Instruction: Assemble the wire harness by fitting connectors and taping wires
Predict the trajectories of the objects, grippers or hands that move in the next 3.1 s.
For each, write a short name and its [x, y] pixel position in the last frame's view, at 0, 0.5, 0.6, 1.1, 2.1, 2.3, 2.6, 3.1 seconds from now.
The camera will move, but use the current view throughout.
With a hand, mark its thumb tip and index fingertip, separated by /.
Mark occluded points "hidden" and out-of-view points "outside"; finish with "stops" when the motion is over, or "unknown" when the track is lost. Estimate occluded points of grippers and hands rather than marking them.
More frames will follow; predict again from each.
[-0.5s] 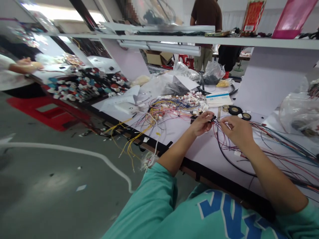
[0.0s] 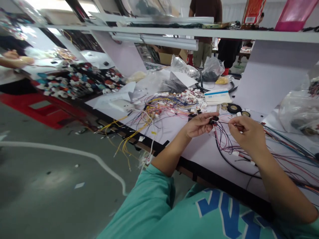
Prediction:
black connector with purple wire bundle: [215, 119] [215, 121] [216, 122] [216, 123] [216, 124] stops
left hand: [212, 120]/[218, 115] [213, 124]/[218, 117] [213, 124]/[218, 117] [214, 125]/[218, 118] [216, 128]/[219, 120] stops
right hand: [230, 124]/[226, 127] [229, 125]/[228, 131] [228, 126]/[227, 131] [229, 127]/[226, 132] [226, 128]/[223, 133] [225, 129]/[223, 134] stops

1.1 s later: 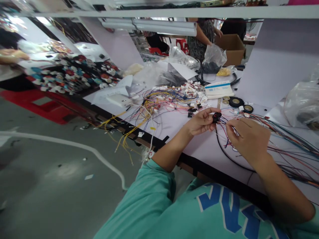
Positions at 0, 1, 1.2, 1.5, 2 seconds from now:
right hand: [231, 122]/[227, 127] [228, 124]/[225, 129] [227, 124]/[224, 130] stops

